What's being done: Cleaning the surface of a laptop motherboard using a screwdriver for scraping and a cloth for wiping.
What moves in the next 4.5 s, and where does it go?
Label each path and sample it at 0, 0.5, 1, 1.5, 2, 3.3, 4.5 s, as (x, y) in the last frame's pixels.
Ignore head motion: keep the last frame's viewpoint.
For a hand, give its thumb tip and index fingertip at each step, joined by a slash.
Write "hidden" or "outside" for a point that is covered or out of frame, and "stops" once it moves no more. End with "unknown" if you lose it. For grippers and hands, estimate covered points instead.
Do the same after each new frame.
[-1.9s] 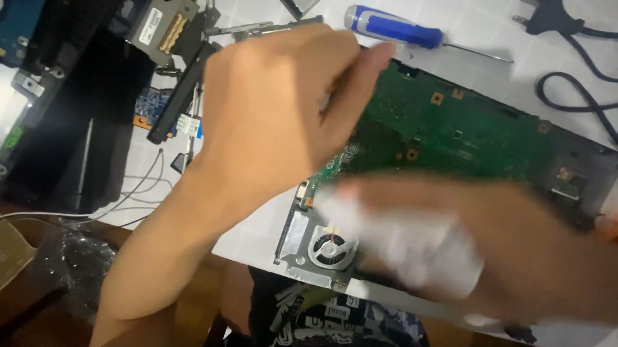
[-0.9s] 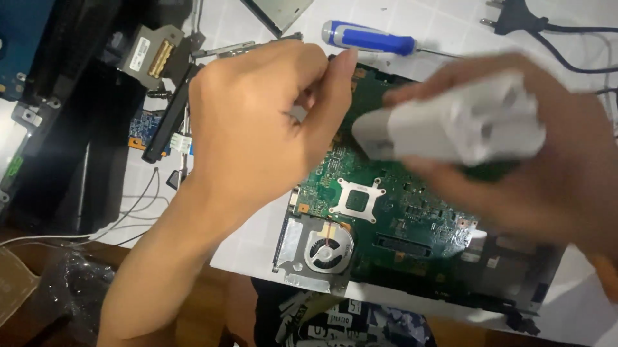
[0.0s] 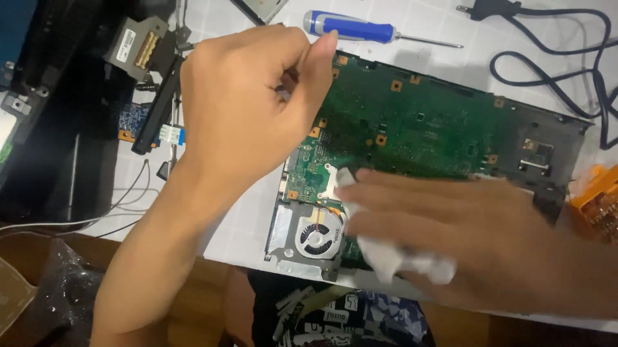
white rectangular cleaning brush: (386, 243) (411, 138) (377, 160) (426, 143) (444, 223) (560, 186) (422, 250)
left hand: (327, 36)/(274, 102) (325, 41)/(278, 99) (326, 43)/(277, 100) (334, 52)/(287, 105) (341, 53)/(299, 113) (366, 102)/(328, 138) (365, 98)/(308, 134)
right hand: (368, 276)/(348, 223) (376, 195)/(363, 133) (344, 198)/(329, 151) (389, 175)/(379, 124) (445, 222)/(414, 171) (496, 197)/(480, 207) (418, 251)/(393, 224)

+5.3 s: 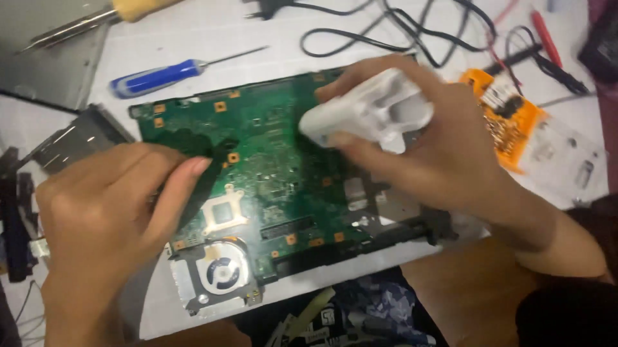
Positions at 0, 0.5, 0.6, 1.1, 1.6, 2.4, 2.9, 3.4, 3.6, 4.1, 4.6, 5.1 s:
white rectangular cleaning brush: (367, 112) (488, 90) (470, 89) (340, 161) (331, 245) (450, 126) (510, 108) (435, 100) (453, 95) (415, 72) (366, 73) outside
blue-handled screwdriver: (183, 70) (183, 70) (183, 70) (183, 70) (183, 70) (183, 70) (183, 70) (183, 70) (183, 70) (183, 70) (183, 70) (197, 84)
left hand: (201, 153)/(179, 179) (207, 146)/(196, 154) (211, 146)/(199, 153) (238, 162)/(219, 147) (229, 159)/(214, 149) (293, 202)/(283, 127) (299, 198)/(294, 123) (411, 201)/(393, 125) (415, 168)/(396, 107) (356, 113)/(357, 83) (287, 102)/(289, 95) (166, 91)/(178, 57)
right hand: (333, 151)/(335, 101) (454, 112)/(489, 63) (440, 112)/(474, 64) (351, 171)/(329, 147) (352, 243)/(296, 233) (430, 140)/(436, 120) (543, 63)/(480, 59) (477, 73)/(425, 60) (489, 78)/(447, 59) (466, 57)/(445, 38) (419, 50)/(402, 35) outside

